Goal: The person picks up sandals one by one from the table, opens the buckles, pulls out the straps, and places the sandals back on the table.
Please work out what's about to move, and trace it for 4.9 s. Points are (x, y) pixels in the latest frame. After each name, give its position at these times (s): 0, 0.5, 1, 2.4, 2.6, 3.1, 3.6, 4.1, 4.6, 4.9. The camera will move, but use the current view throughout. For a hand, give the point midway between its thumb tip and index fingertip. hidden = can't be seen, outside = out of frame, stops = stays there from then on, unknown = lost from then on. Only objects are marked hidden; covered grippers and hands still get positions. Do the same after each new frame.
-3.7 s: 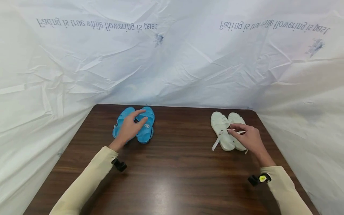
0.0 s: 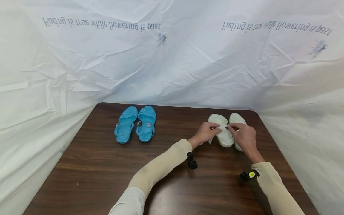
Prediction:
white sandal: (221, 130) (212, 128) (198, 130) (180, 153) stops
left hand: (223, 128) (212, 125) (197, 128) (178, 155) (177, 157) (170, 161) (170, 166) (170, 164) stops
right hand: (231, 127) (221, 125) (207, 129) (187, 155) (187, 157) (181, 153) (172, 157) (174, 161) stops

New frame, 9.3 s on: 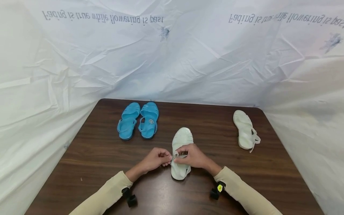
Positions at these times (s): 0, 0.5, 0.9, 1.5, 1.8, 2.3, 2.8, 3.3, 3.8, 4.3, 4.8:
right hand: (175, 161) (175, 162) (176, 163) (176, 161) (176, 161) (175, 159) (178, 151) (176, 155) (180, 158) stops

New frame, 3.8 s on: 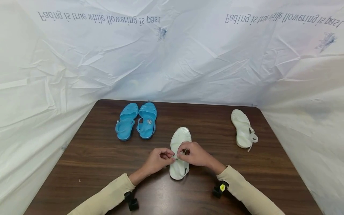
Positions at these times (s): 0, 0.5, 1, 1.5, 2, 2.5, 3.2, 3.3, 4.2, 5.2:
left hand: (175, 159) (175, 161) (175, 161) (174, 162) (173, 151) (161, 148) (161, 154) (165, 155) (179, 160) (175, 159)

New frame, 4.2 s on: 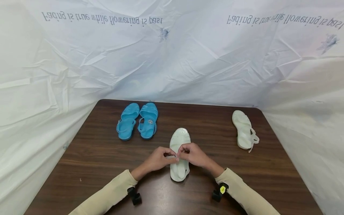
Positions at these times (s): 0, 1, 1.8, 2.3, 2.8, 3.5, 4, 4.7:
right hand: (178, 157) (181, 158) (184, 158) (186, 156) (179, 159) (182, 160) stops

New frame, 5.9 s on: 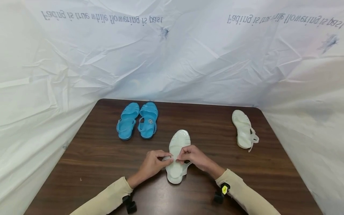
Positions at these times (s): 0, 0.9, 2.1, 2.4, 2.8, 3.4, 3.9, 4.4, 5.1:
left hand: (174, 160) (175, 161) (172, 159) (173, 156) (173, 149) (161, 151) (163, 160) (172, 157) (174, 160)
right hand: (180, 161) (175, 160) (186, 157) (185, 154) (179, 149) (179, 155) (179, 156) (180, 157) (185, 166)

